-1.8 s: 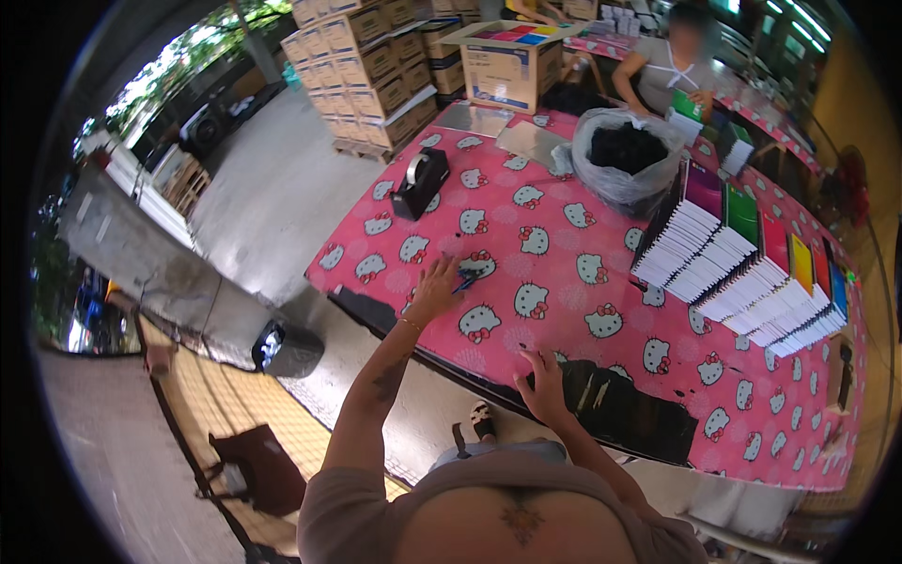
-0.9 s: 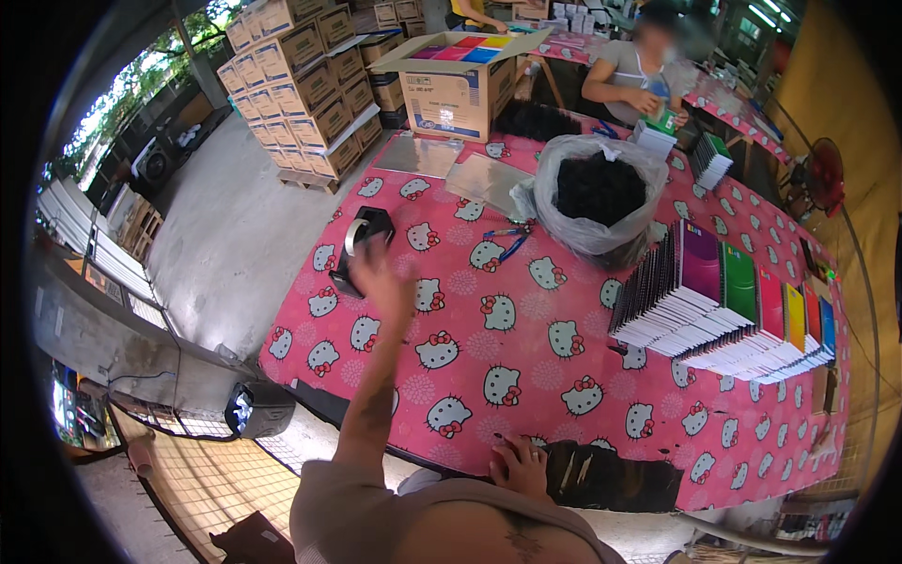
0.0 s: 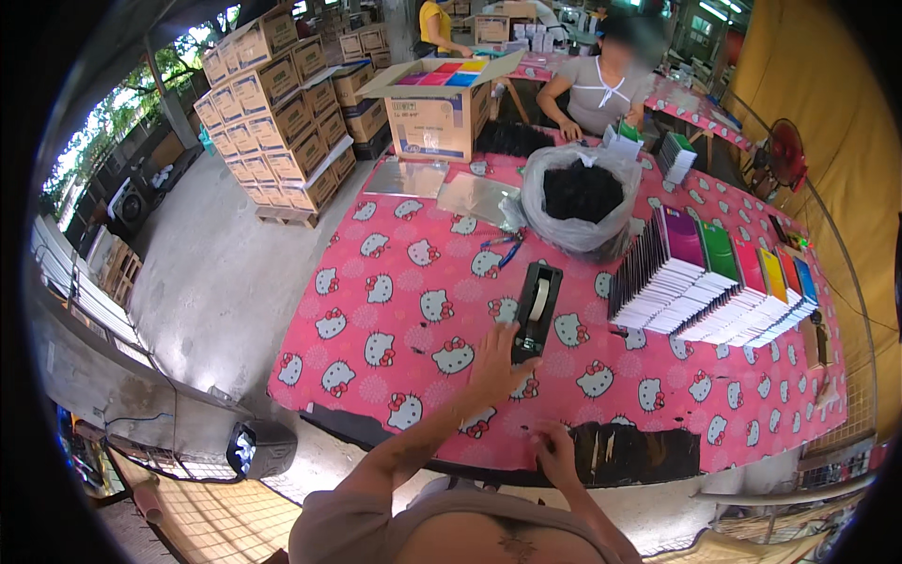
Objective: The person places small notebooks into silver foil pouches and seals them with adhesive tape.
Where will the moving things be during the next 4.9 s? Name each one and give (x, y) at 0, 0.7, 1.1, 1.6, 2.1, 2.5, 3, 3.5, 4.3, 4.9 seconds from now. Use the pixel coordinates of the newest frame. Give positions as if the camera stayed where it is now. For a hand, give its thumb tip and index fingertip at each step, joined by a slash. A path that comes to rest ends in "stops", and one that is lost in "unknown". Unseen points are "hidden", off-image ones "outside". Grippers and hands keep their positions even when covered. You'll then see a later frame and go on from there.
black tape dispenser: (536, 310) (539, 310) (539, 310) (539, 310) (539, 310) (539, 310) (539, 310) (533, 315) (461, 299) (461, 299)
shiny silver pouch sheets: (406, 179) (411, 182) (393, 207) (436, 391) (117, 200) (473, 388) (536, 484) (578, 475) (616, 458) (542, 342)
left hand: (539, 366)/(523, 340) (407, 210)/(407, 197) (409, 212)/(408, 208) (403, 370)/(420, 362) (127, 264)/(112, 249) (402, 385)/(408, 366) (491, 485)/(502, 478) (538, 355)/(510, 327) (560, 427)/(567, 413) (531, 388)/(545, 390)
right hand: (537, 439)/(542, 424) (448, 405)/(455, 388) (450, 405)/(455, 390) (466, 394)/(479, 377) (568, 495)/(572, 488) (580, 507)/(585, 501) (602, 509)/(590, 488) (619, 492)/(630, 474) (660, 482)/(661, 450) (587, 484)/(590, 471)

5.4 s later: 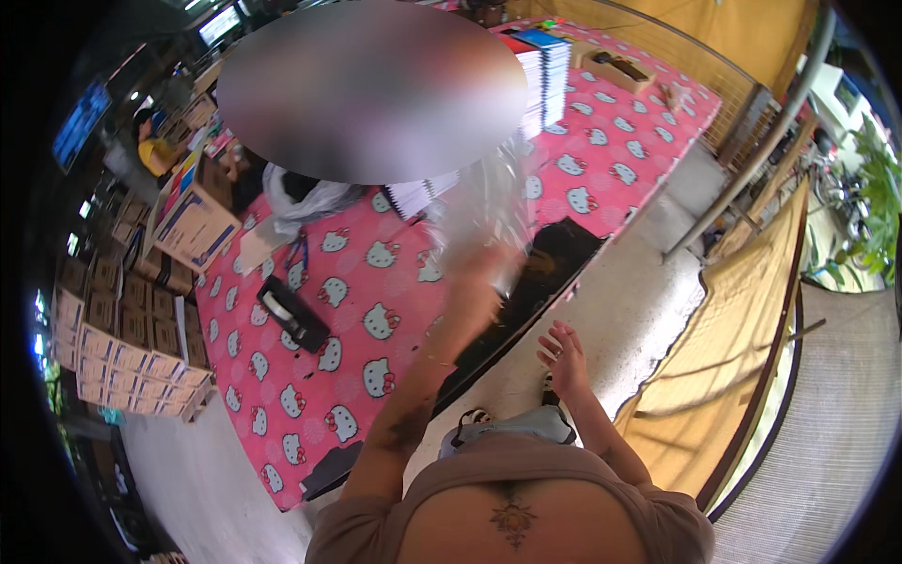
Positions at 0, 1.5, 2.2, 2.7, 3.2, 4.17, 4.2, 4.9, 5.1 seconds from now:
black tape dispenser: (293, 313) (293, 313) (279, 301) stops
shiny silver pouch sheets: (482, 211) (550, 296) (448, 341) (420, 304) (424, 331) (426, 326) (426, 326) (432, 328) (437, 339)
left hand: (500, 304)/(510, 295) (498, 295)/(496, 286) (314, 312)/(286, 324) (385, 307)/(389, 308) (473, 337)/(457, 336) (446, 338)/(442, 337) (446, 339)/(442, 338) (363, 364)/(370, 377) (377, 374)/(383, 386)
right hand: (562, 330)/(555, 324) (624, 251)/(592, 250) (487, 326)/(481, 308) (500, 264)/(473, 263) (480, 310)/(457, 317) (455, 333)/(461, 317) (454, 334)/(461, 317) (494, 296)/(487, 291) (493, 306)/(486, 300)

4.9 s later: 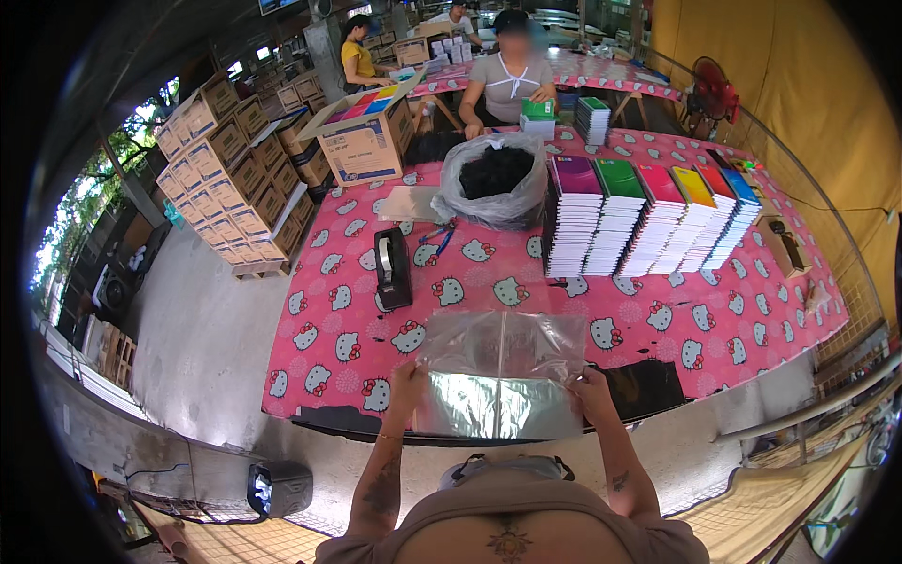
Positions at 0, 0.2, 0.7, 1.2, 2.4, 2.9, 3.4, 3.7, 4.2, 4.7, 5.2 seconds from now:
shiny silver pouch sheets: (500, 376) (497, 387) (498, 384) (454, 366) (476, 355) stops
left hand: (425, 367)/(422, 380) (429, 381)/(427, 393) (431, 389)/(431, 394) (431, 419)/(431, 415) (546, 400)/(537, 360) (411, 313)/(373, 299) (408, 292)/(379, 288) (399, 320)/(383, 308) (400, 325)/(391, 315) (401, 325)/(392, 317) (396, 317)/(388, 311)
right hand: (569, 386)/(566, 378) (562, 392)/(560, 383) (560, 381)/(564, 374) (507, 340)/(517, 313) (518, 346)/(488, 346) (518, 368)/(536, 339) (507, 379)/(524, 346) (510, 370)/(527, 343) (523, 366)/(533, 348) (524, 366)/(532, 350) (529, 358)/(537, 343)

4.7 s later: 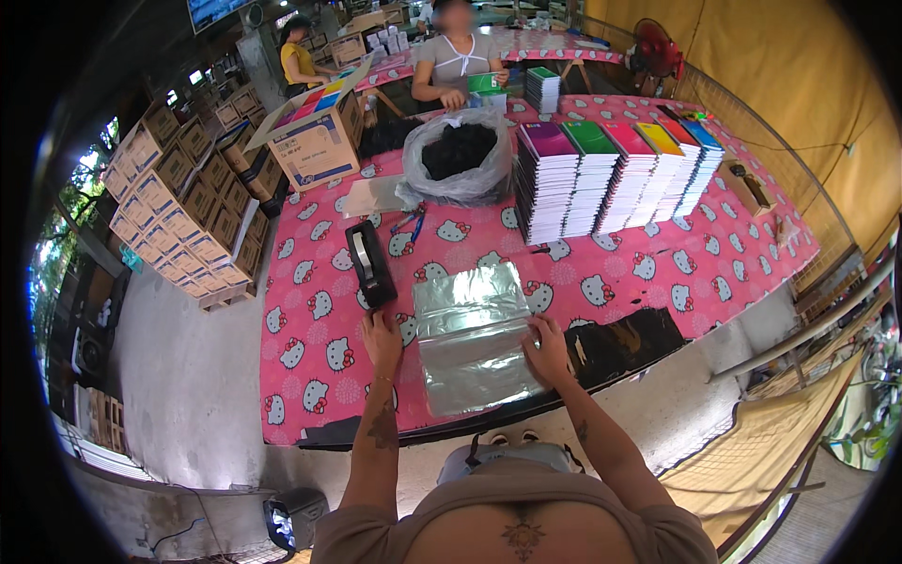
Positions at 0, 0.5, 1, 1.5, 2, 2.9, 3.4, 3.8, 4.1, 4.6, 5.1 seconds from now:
blue notebook: (702, 135) (702, 135) (702, 135) (713, 136) (712, 270) (793, 212) (793, 212) (793, 212) (793, 212) (793, 212) hidden
red notebook: (679, 134) (679, 134) (679, 134) (694, 131) (741, 172) (711, 266) (711, 266) hidden hidden hidden hidden
yellow notebook: (658, 138) (658, 138) (658, 138) (658, 138) (658, 138) (674, 136) (726, 135) (699, 272) (741, 241) stops
pink notebook: (627, 138) (627, 138) (627, 138) (627, 138) (627, 138) (623, 139) (671, 122) (690, 284) (696, 282) (696, 282) hidden
green notebook: hidden hidden hidden (610, 133) (610, 133) (610, 133) (610, 133) (610, 133) (610, 133) (641, 126) (714, 261)
pink notebook: hidden hidden hidden hidden hidden hidden hidden (622, 143) (622, 143) (638, 147) (704, 269)
left hand: (392, 319)/(382, 312) (387, 311)/(377, 307) (579, 263)/(563, 235) (700, 160)/(700, 137) (725, 165)/(724, 161) (629, 170)/(624, 144) (659, 139)/(657, 126) (697, 255)/(677, 260) (667, 232)/(661, 223) (624, 145)/(620, 135) (701, 224)/(685, 234)
right hand: (526, 337)/(531, 319) (530, 327)/(534, 312) (639, 259)/(625, 239) (705, 164)/(702, 142) (695, 273)/(693, 271) (651, 167)/(650, 145) (697, 158)/(696, 146) (686, 296)/(683, 284) (699, 227)/(699, 213) (639, 155)/(635, 145) (706, 258)/(709, 256)

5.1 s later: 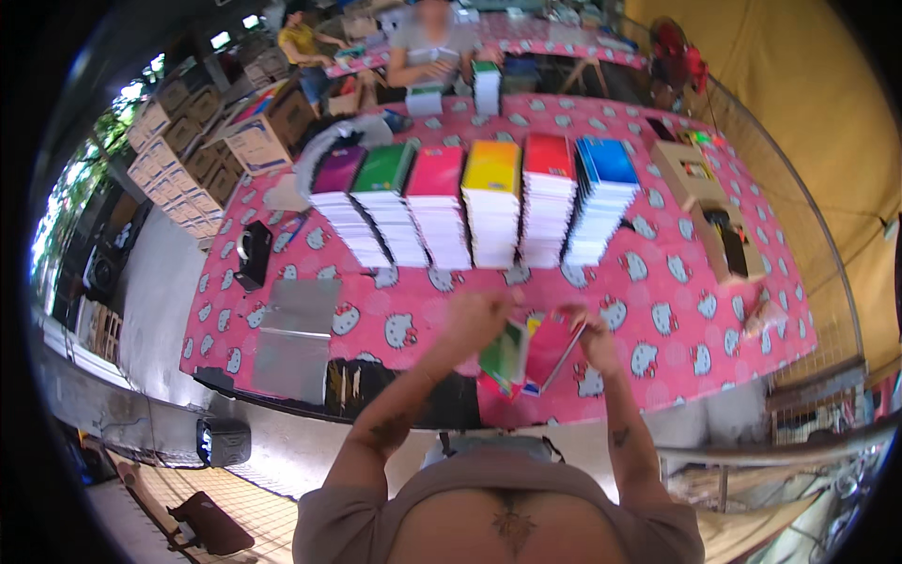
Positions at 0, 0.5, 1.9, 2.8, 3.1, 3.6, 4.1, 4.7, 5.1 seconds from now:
green notebook: (505, 354) (530, 369) (530, 369) hidden hidden hidden hidden hidden hidden
purple notebook: (338, 169) (338, 169) (326, 172) (490, 362) (433, 381) hidden hidden hidden hidden
stack of assorted small notebooks: hidden hidden (528, 363) (495, 363) (427, 389) (393, 378) (404, 383) (329, 356) (305, 330)
left hand: (516, 296)/(500, 301) (538, 312)/(529, 309) (314, 207)/(315, 189) (473, 361)/(477, 352) (412, 406)/(412, 377) (407, 401)/(389, 351) (413, 416)/(399, 360) (329, 355)/(313, 338) (298, 318)/(293, 330)
right hand: (573, 335)/(572, 335) (571, 310)/(561, 294) (579, 216)/(577, 200) (497, 351)/(503, 345) (442, 366)/(439, 370) (387, 396)/(416, 360) (402, 391)/(417, 360) (360, 370)/(369, 330) (343, 361)/(343, 320)

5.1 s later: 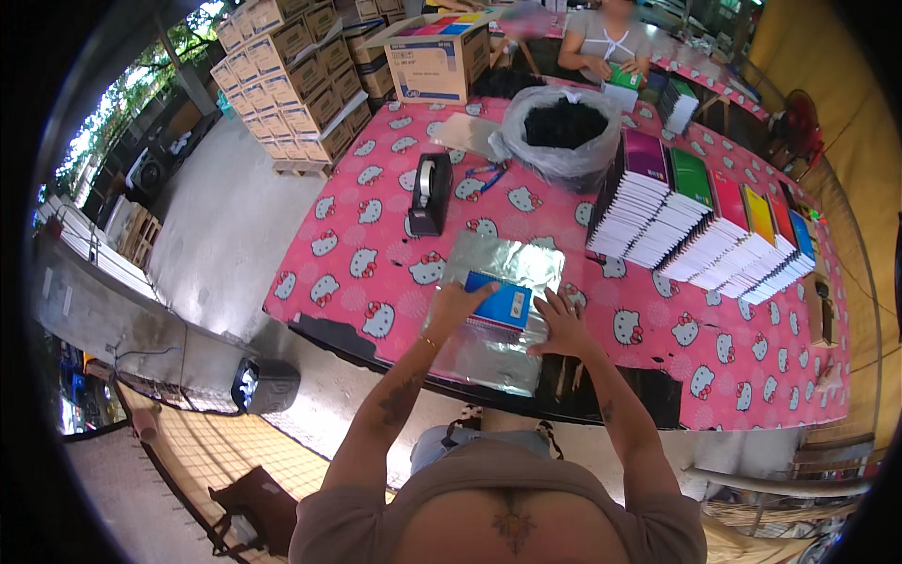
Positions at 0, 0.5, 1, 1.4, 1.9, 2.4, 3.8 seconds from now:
left hand: (493, 287)/(462, 296) (466, 279)/(464, 289) (439, 350)/(445, 343) (445, 295)/(444, 293) (458, 291)/(461, 295) (447, 303)/(454, 298) (511, 257)/(516, 249)
right hand: (533, 346)/(539, 300) (536, 311)/(535, 309) (508, 364)/(510, 359) (546, 320)/(546, 319) (541, 315)/(539, 319) (472, 339)/(483, 306) (481, 336)/(483, 308)

